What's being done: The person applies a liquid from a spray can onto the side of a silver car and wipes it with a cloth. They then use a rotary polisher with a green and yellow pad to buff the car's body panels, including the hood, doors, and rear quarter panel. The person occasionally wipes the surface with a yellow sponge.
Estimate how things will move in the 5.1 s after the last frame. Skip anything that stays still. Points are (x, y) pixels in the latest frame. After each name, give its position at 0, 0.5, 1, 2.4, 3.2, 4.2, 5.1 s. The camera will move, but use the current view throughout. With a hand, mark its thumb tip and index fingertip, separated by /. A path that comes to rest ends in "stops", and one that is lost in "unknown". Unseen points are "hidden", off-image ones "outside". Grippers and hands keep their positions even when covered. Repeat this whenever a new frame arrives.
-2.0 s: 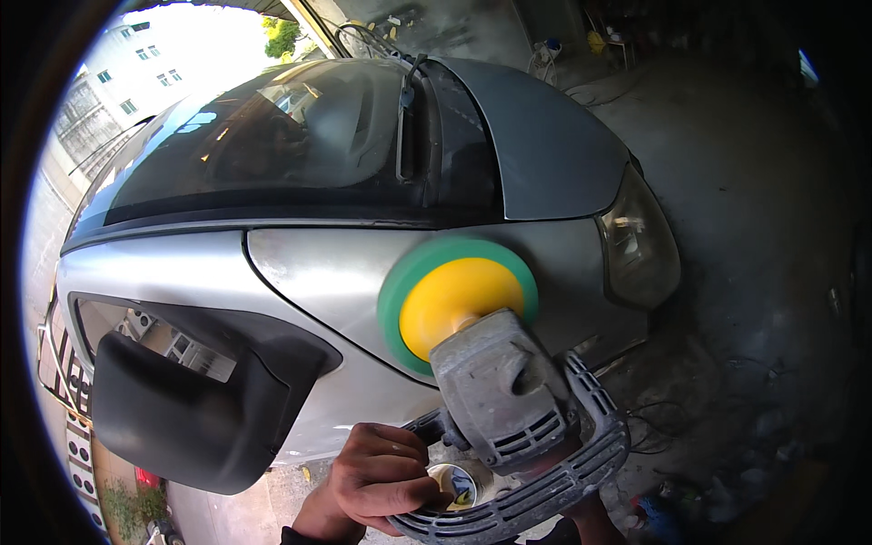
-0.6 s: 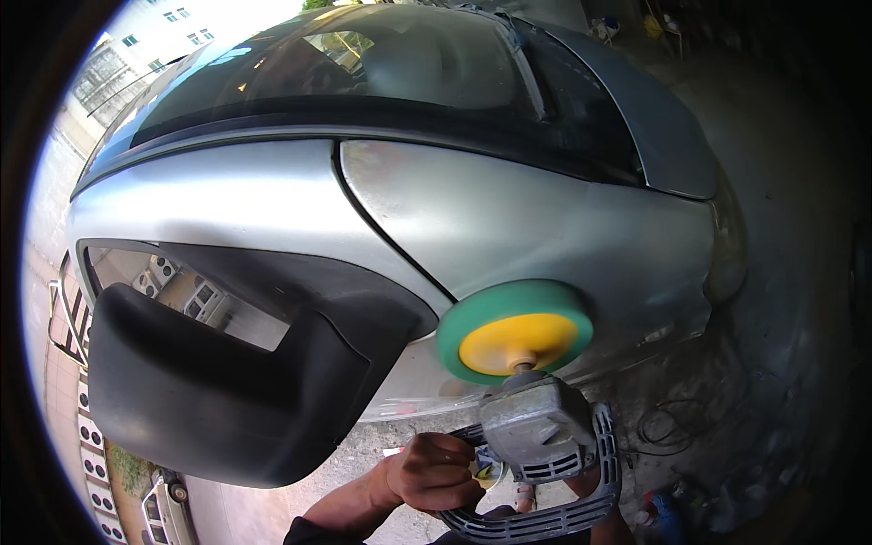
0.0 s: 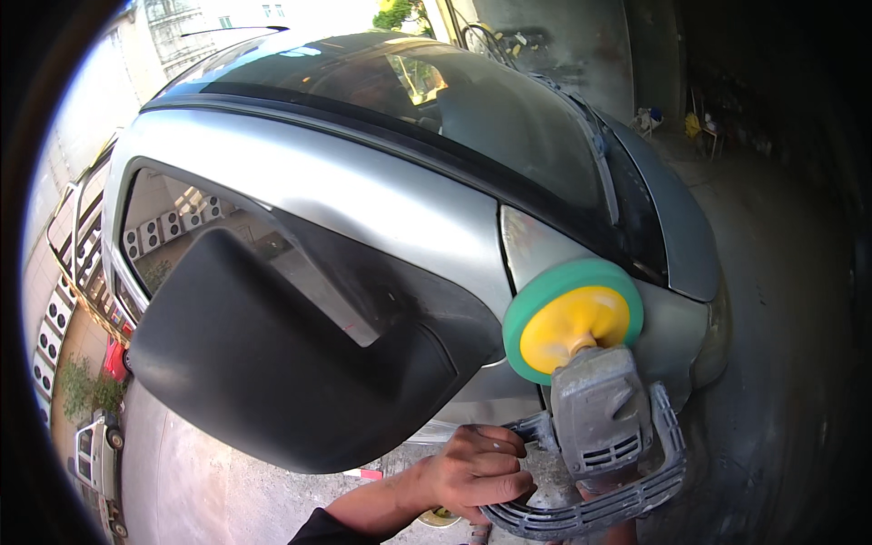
rotary polisher with green and yellow pad: (597, 406) (581, 262) (350, 103) (130, 125) (442, 61) (604, 262) (647, 395)
left hand: (529, 507)/(526, 478) (504, 397)/(507, 330) (241, 169)/(238, 166) (105, 191)/(114, 171) (296, 150)/(287, 135) (584, 412)/(577, 377) (622, 489)/(647, 449)
right hand: (576, 478)/(612, 438) (648, 417)/(667, 345) (564, 278)/(555, 207) (226, 128)/(259, 89) (641, 220)/(630, 157) (736, 319)/(716, 229) (616, 512)/(635, 474)

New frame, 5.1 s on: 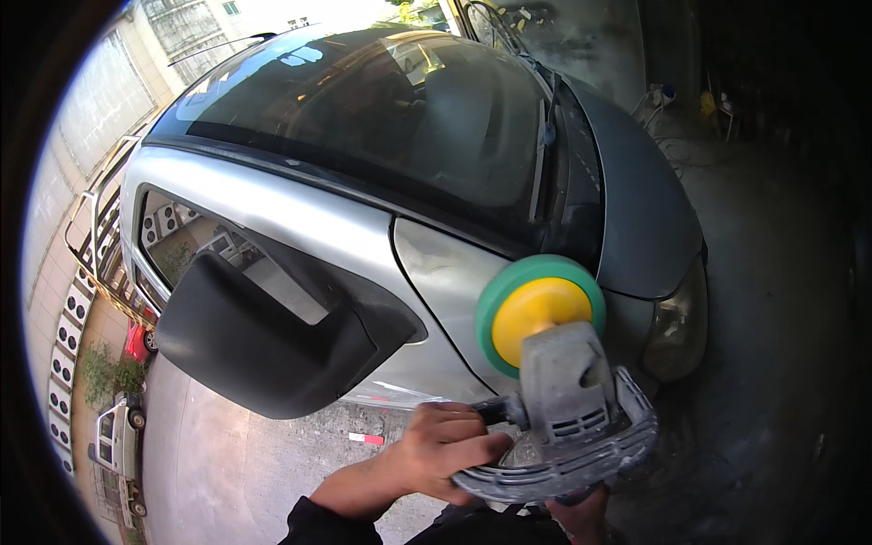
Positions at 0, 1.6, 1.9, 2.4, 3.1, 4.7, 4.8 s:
rotary polisher with green and yellow pad: (565, 388) (602, 433) (607, 438) (549, 443) (536, 427) (498, 443) (495, 443)
left hand: (491, 472)/(509, 441) (590, 466)/(610, 457) (598, 465)/(615, 456) (526, 468)/(543, 462) (506, 462)/(522, 463) (490, 465)/(502, 461) (484, 466)/(496, 463)
right hand: (541, 495)/(568, 462) (524, 484)/(533, 472) (526, 483)/(537, 471) (489, 480)/(502, 472) (462, 450)/(477, 437) (450, 477)/(461, 469) (441, 477)/(452, 467)

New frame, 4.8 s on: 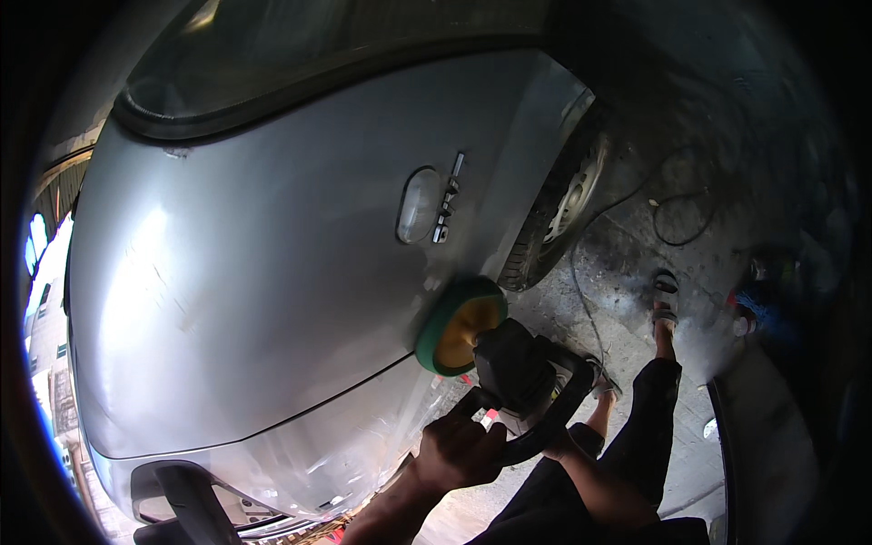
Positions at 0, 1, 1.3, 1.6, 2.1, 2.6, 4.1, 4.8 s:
rotary polisher with green and yellow pad: (512, 365) (565, 276) (594, 234) (599, 214) (569, 400) (529, 464) (592, 515) (592, 512)
left hand: (497, 443)/(502, 430) (576, 364)/(589, 336) (599, 322)/(617, 279) (596, 303)/(609, 266) (572, 474)/(576, 465) (529, 505)/(519, 511) (581, 409)/(579, 410) (577, 411)/(577, 412)
right hand: (520, 441)/(523, 416) (558, 391)/(561, 356) (589, 366)/(594, 335) (596, 363)/(600, 336) (577, 183)/(582, 107) (587, 209)/(574, 168) (568, 379)/(567, 368) (561, 383)/(561, 377)

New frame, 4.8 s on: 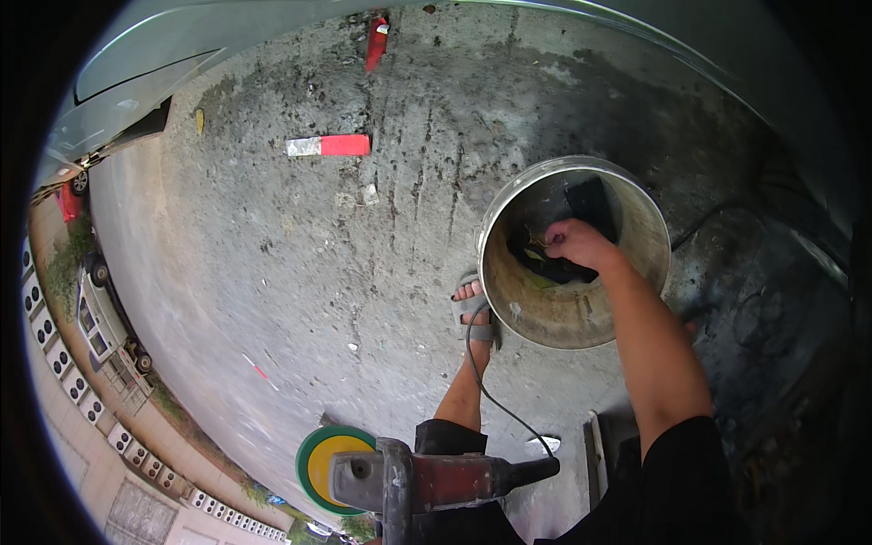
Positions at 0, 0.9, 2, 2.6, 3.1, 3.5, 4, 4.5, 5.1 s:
rotary polisher with green and yellow pad: (416, 482) (436, 488) (665, 474) (666, 469) (653, 469) (648, 478) (652, 480) (629, 503) (592, 509)
left hand: (488, 297)/(485, 297) outside outside outside outside outside outside outside outside
right hand: (545, 254)/(546, 242) (534, 235)/(535, 213) unknown

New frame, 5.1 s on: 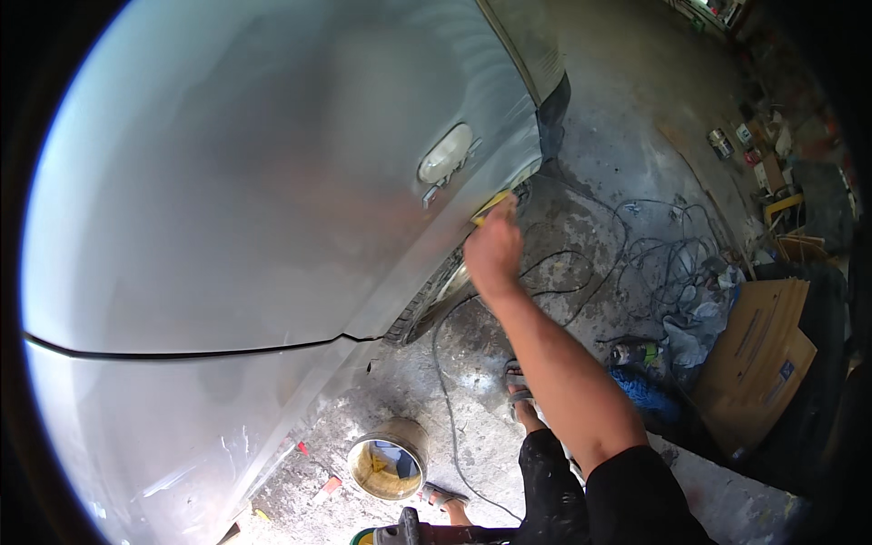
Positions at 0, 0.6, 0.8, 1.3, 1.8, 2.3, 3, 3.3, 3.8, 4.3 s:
yellow sponge: (493, 207) (484, 209) (466, 237) (425, 380) (495, 195) (492, 203) (489, 214) (492, 207) (502, 195) (519, 194)
right hand: (476, 227)/(505, 192) (486, 217)/(504, 192) (472, 248)/(481, 229) (433, 370)/(425, 360) (467, 211)/(504, 188) unknown

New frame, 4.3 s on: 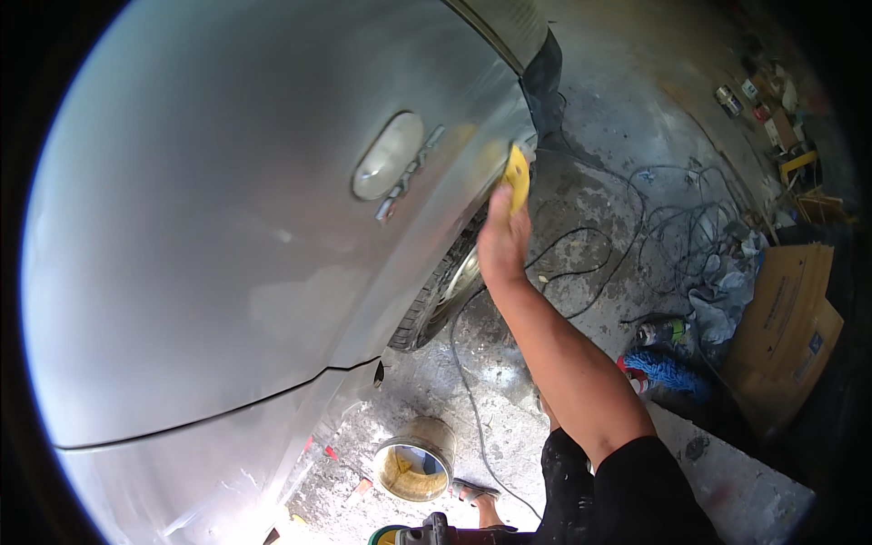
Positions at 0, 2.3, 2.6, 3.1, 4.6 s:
rotary polisher with green and yellow pad: (439, 533) (468, 340) (400, 435) (358, 438) outside
left hand: outside (474, 454)/(477, 434) (420, 529)/(422, 514) outside outside
right hand: (501, 185)/(511, 166) (479, 424)/(478, 389) (442, 480)/(436, 459) (412, 441)/(405, 394) (363, 538)/(335, 495)

